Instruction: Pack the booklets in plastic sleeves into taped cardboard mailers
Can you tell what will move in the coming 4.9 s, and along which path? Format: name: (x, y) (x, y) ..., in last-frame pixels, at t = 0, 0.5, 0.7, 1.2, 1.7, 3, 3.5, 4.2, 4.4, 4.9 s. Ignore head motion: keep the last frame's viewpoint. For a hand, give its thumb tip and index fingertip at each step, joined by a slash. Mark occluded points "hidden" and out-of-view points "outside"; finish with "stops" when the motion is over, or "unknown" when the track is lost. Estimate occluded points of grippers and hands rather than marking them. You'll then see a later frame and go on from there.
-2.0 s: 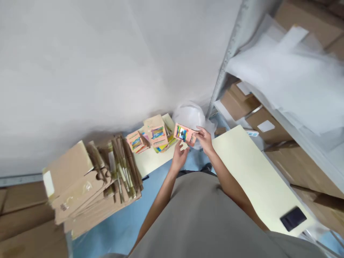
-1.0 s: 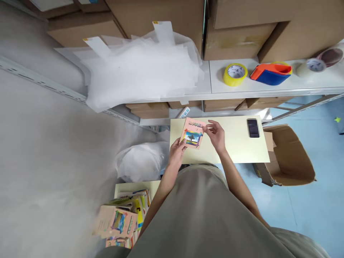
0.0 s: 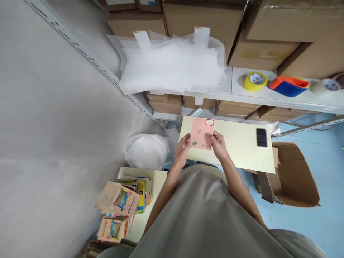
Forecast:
pink booklet with tree picture: (202, 134) (215, 131) (212, 129) (213, 126) (212, 132) (214, 135) (213, 134) (219, 132) (219, 133) (201, 142)
left hand: (194, 140)/(192, 134) (210, 137)/(207, 139) (210, 136)/(206, 137) (218, 140)/(215, 135) (204, 133)/(199, 129) (207, 137)/(203, 132) (207, 132)/(202, 137) (225, 139)/(223, 143) (225, 140)/(223, 145) (198, 140)/(194, 145)
right hand: (206, 133)/(203, 134) (221, 130)/(216, 129) (220, 130)/(219, 125) (215, 131)/(210, 131) (220, 132)/(214, 131) (224, 135)/(220, 130) (222, 132)/(220, 140) (215, 136)/(213, 135) (214, 137)/(212, 137) (205, 142)/(204, 144)

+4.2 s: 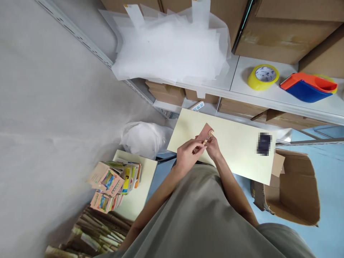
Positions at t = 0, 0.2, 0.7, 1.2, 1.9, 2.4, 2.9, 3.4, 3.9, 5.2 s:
pink booklet with tree picture: (204, 135) (205, 137) (190, 144) (188, 128) (187, 122) stops
translucent white plastic sleeve: hidden hidden hidden hidden (178, 56) (186, 60) (180, 61) (178, 85) (204, 130) (215, 143)
left hand: (206, 145)/(204, 149) (208, 146)/(205, 150) (186, 139)/(182, 142) (179, 128)/(181, 126) (163, 77)/(164, 72) (168, 68)/(170, 67) (159, 59)/(161, 47) (156, 96)/(157, 87) (182, 127)/(185, 125) (199, 140)/(203, 139)
right hand: (198, 139)/(201, 136) (199, 140)/(199, 138) (194, 141)/(194, 142) (189, 124)/(192, 126) (178, 88)/(182, 89) (171, 76)/(176, 79) (173, 77)/(179, 81) (197, 88)/(204, 88) (217, 141)/(220, 144) (231, 152)/(231, 153)

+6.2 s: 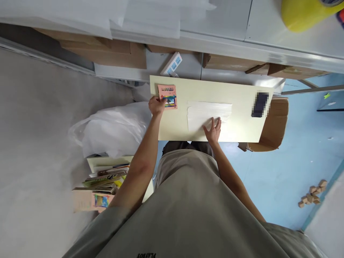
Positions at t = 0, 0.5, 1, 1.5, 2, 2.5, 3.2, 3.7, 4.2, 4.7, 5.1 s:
pink booklet with tree picture: (168, 97) (211, 115) (213, 117) (211, 117) (207, 116) (208, 115) (210, 115) (206, 117) (197, 117) stops
translucent white plastic sleeve: (209, 118) (209, 118) (206, 114) (204, 114) (203, 114) (204, 112) (204, 114) (202, 114) (196, 115) (199, 113) (199, 114)
left hand: (165, 98)/(162, 101) (209, 114)/(203, 118) (210, 118)/(208, 120) (207, 118)/(205, 120) (203, 118)/(203, 118) (210, 122)/(205, 116) (214, 124)/(211, 119) (207, 123)/(205, 123) (195, 126)/(197, 129) (193, 123)/(187, 118) (192, 119)/(193, 116)
right hand: (203, 125)/(212, 117) (220, 120)/(214, 121) (225, 120)/(222, 121) (223, 120)/(224, 121) (211, 118)/(211, 120) (215, 109)/(217, 107) (217, 109)/(214, 104) (209, 113)/(206, 109) (196, 105)/(197, 105) (207, 113)/(209, 107) (202, 118)/(205, 116)

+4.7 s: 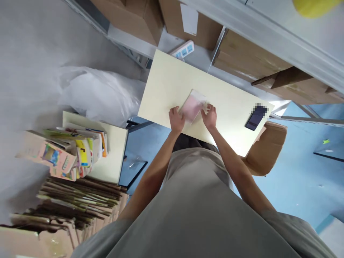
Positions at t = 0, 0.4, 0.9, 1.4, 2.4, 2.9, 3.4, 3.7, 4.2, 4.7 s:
pink booklet with tree picture: (192, 108) (192, 109) (172, 91) (160, 74) (162, 77) stops
translucent white plastic sleeve: (192, 106) (193, 107) (172, 88) (159, 71) (163, 73) stops
brown cardboard mailer: (24, 245) (24, 245) (24, 245) (24, 245) (24, 245) (33, 248) (45, 239) (41, 246) outside (92, 204)
left hand: (183, 114)/(179, 107) (184, 109)/(186, 106) (164, 91)/(170, 90) unknown
right hand: (201, 108)/(205, 103) (193, 111)/(197, 111) (174, 88)/(180, 92) (165, 75)/(169, 78) (99, 186)/(105, 178) (66, 242)/(82, 224) (61, 251)/(75, 236) (59, 257)/(76, 239) outside/(69, 247) (121, 210)/(130, 197)

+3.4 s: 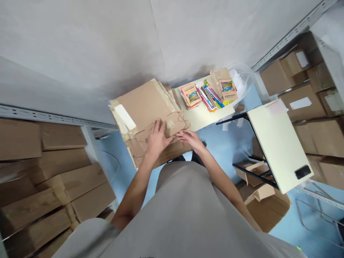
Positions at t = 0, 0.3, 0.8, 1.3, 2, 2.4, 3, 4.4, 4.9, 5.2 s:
brown cardboard mailer: (148, 115) (148, 116) (167, 117) (236, 124) (299, 143) (315, 143) (305, 140) (301, 144) (314, 143) (320, 143)
left hand: (176, 135)/(166, 122) (176, 135)/(168, 121) (180, 125)/(163, 103) (235, 106)/(223, 99) (303, 125)/(290, 121) (311, 127)/(301, 123) (295, 129)/(293, 127) (303, 134)/(294, 130) (314, 131)/(303, 128) (318, 135)/(310, 133)
right hand: (178, 132)/(179, 133) (176, 134)/(179, 135) (204, 133)/(202, 133) (265, 140)/(257, 141) (315, 168)/(305, 165) (332, 166)/(322, 166) (324, 152)/(313, 150) (315, 152)/(302, 153) (332, 158)/(319, 158) (330, 155)/(319, 154)

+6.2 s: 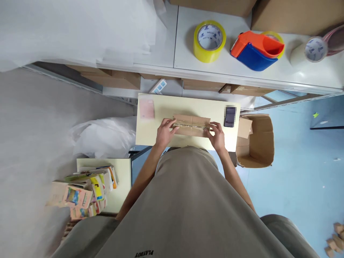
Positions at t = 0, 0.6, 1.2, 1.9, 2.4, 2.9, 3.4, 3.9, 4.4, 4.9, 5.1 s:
brown cardboard mailer: (191, 126) (193, 128) (193, 128) (191, 128) (196, 131) (196, 131) (175, 127) (153, 129) (158, 128) (166, 127) (171, 126)
orange and blue tape dispenser: (258, 50) (258, 50) (258, 50) (258, 50) (258, 50) (253, 51) (199, 111) (176, 131) (172, 141) (181, 140) (168, 132)
left hand: (178, 127)/(177, 121) (180, 125)/(178, 123) (175, 125)/(174, 123) (174, 126)/(176, 125) (213, 87)/(215, 82) (225, 84)/(230, 81) (190, 128)/(188, 125) (151, 124)/(161, 121) (155, 129)/(161, 133) (157, 126)/(163, 129) (164, 122)/(168, 128)
right hand: (205, 129)/(204, 126) (208, 128)/(205, 128) (208, 128)/(206, 127) (207, 129)/(206, 128) (244, 80)/(252, 66) (246, 57)/(256, 56) (188, 125)/(196, 117) (170, 142)/(180, 133) (169, 150)/(183, 148) (174, 145)/(193, 146) (162, 137)/(182, 139)

